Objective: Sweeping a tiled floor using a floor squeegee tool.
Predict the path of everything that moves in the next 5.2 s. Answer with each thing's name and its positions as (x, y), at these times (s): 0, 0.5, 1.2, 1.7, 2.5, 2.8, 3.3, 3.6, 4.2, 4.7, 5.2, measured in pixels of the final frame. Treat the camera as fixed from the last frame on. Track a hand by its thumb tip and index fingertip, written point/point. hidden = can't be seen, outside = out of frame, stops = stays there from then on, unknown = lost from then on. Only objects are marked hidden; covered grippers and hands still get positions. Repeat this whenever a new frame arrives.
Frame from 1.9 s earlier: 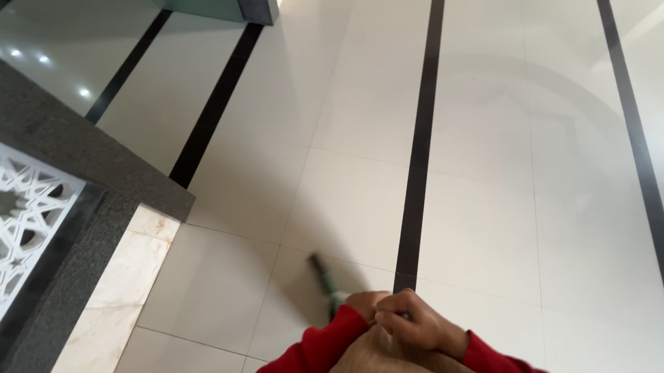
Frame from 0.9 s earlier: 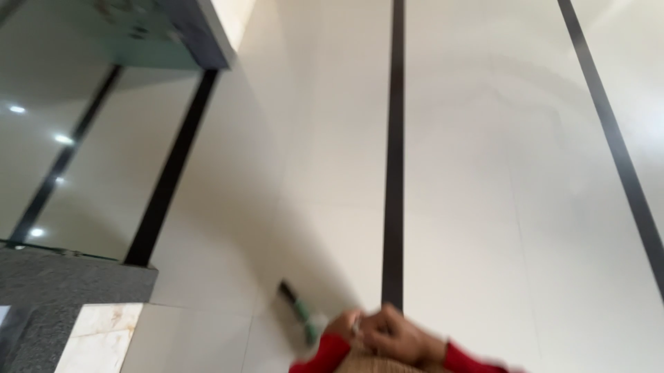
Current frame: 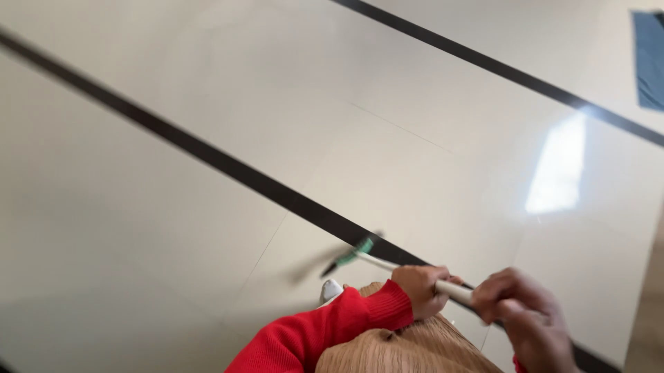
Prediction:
floor sweeper with green and black head and white handle: (386, 265) (389, 279) (477, 353) (429, 254) (480, 254) (528, 257) (579, 268) (551, 220) (645, 221) (610, 165) outside
left hand: (453, 281)/(440, 286) (419, 294)/(406, 298) outside (443, 302)/(442, 301) (475, 305)/(481, 308) (544, 321)/(547, 315) (582, 322)/(588, 317) (555, 267)/(561, 264) (641, 264)/(646, 267) (609, 202)/(611, 205) outside
right hand: (505, 295)/(490, 301) (408, 339)/(414, 346) outside (475, 363)/(465, 361) (516, 341)/(508, 336) outside outside/(644, 341) (654, 319)/(643, 319) outside outside outside

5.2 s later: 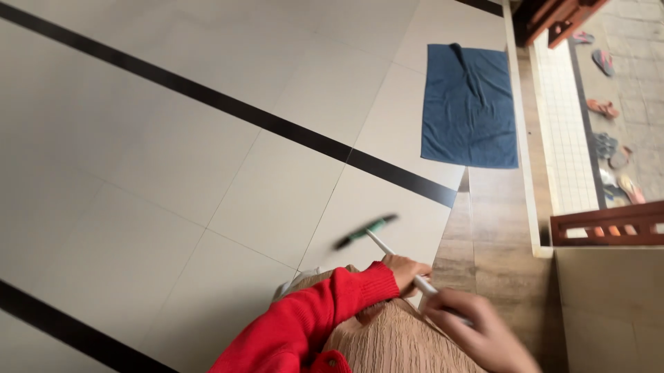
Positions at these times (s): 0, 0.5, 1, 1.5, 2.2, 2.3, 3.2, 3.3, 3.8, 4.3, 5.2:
floor sweeper with green and black head and white handle: (385, 249) (334, 231) (279, 304) (222, 336) outside outside outside outside outside outside outside
left hand: (416, 281)/(423, 281) (382, 241)/(385, 241) (319, 248)/(319, 249) (260, 273)/(258, 275) (227, 336)/(228, 331) (254, 330)/(241, 330) outside outside outside outside outside
right hand: (436, 314)/(428, 315) (429, 242)/(424, 255) (328, 145)/(323, 178) (234, 328)/(250, 319) (170, 320)/(203, 319) (204, 343)/(237, 341) outside outside outside outside outside

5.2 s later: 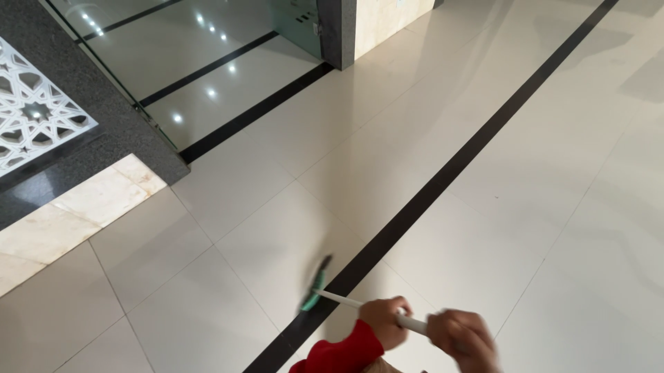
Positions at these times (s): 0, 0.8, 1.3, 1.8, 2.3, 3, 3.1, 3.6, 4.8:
floor sweeper with green and black head and white handle: (353, 303) (380, 315) (347, 280) (413, 274) (336, 249) (417, 231) (403, 215) (374, 249) (425, 252)
left hand: (407, 322)/(406, 320) (424, 359)/(426, 353) (375, 324)/(374, 312) (417, 326)/(415, 320) (361, 295)/(366, 280) (448, 288)/(447, 280) (441, 275)/(441, 271) (428, 274)/(428, 271) (394, 303)/(393, 300)
right hand: (454, 324)/(459, 342) (433, 329)/(435, 330) (390, 325)/(389, 319) (371, 309)/(385, 321) (374, 289)/(374, 291) (434, 272)/(439, 272) (468, 296)/(464, 293) (403, 283)/(401, 285) (417, 250)/(413, 267)

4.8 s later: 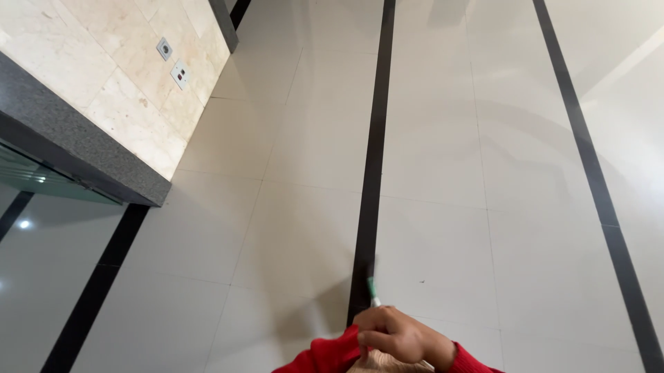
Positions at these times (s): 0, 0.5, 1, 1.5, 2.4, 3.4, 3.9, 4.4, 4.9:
floor sweeper with green and black head and white handle: (375, 298) (362, 279) (378, 258) (327, 255) (343, 246) (349, 227) (314, 256) (358, 230) (307, 254)
left hand: (378, 350)/(376, 346) (409, 304)/(409, 294) (416, 295)/(409, 298) (371, 282)/(372, 280) (385, 275)/(386, 273) (389, 277)/(389, 266) (357, 276)/(357, 276) (385, 263)/(383, 264) (345, 281)/(344, 272)
right hand: (365, 337)/(371, 355) (440, 302)/(432, 318) (380, 288)/(383, 292) (388, 285)/(386, 295) (388, 283)/(404, 294) (375, 246)/(381, 266) (369, 259)/(366, 275) (333, 271)/(349, 286) (347, 268)/(349, 282)

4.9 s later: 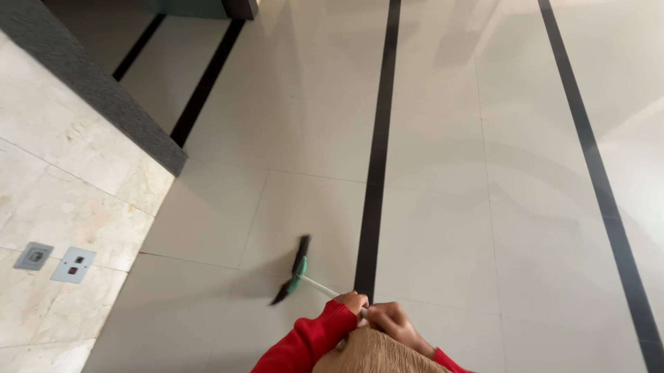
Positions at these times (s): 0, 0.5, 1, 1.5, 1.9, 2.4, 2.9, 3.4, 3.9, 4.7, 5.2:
floor sweeper with green and black head and white handle: (328, 291) (408, 291) (338, 289) (398, 290) (350, 289) (356, 310) (319, 357) outside (342, 364) (353, 291) (297, 269)
left hand: (367, 317)/(365, 307) (424, 321)/(410, 320) (382, 311)/(381, 305) (432, 337)/(430, 333) (399, 313)/(403, 306) (402, 346)/(399, 339) outside/(386, 369) outside outside (360, 329)/(355, 331) (347, 277)/(345, 278)
right hand: (377, 314)/(378, 328) (374, 319)/(391, 334) (406, 314)/(403, 323) (404, 315)/(411, 328) (435, 305)/(439, 320) (388, 331)/(392, 326) outside outside outside (283, 326)/(303, 338) (342, 295)/(348, 315)

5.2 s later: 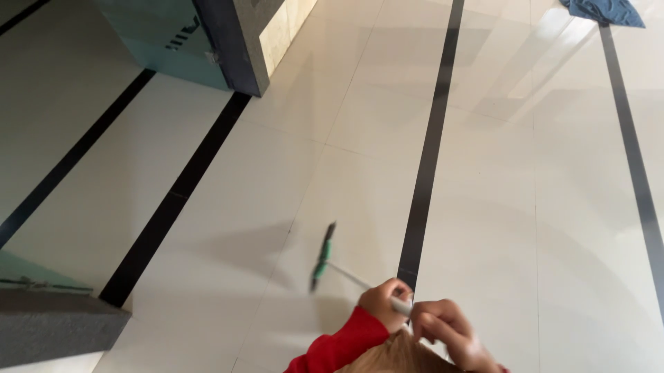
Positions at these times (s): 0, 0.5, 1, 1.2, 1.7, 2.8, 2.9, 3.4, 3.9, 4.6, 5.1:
floor sweeper with green and black head and white handle: (362, 284) (385, 294) (368, 259) (336, 255) (370, 261) (327, 270) (353, 260) (380, 288) (388, 301) hidden hidden
left hand: (410, 297)/(407, 297) (399, 324)/(400, 320) (409, 279)/(408, 275) (375, 270)/(375, 270) (377, 287)/(376, 286) (362, 321)/(364, 306) (367, 317)/(369, 299) (245, 317)/(319, 221) (217, 139)/(358, 47) (387, 233)/(409, 221) (540, 268)/(564, 258)
right hand: (421, 319)/(421, 339) (366, 332)/(383, 346) (402, 322)/(416, 331) (388, 300)/(394, 318) (340, 287)/(352, 298) (343, 291)/(346, 309) (343, 286)/(349, 304) (386, 259)/(389, 276) (378, 268)/(381, 285) (385, 260)/(385, 272) (380, 225)/(378, 236)

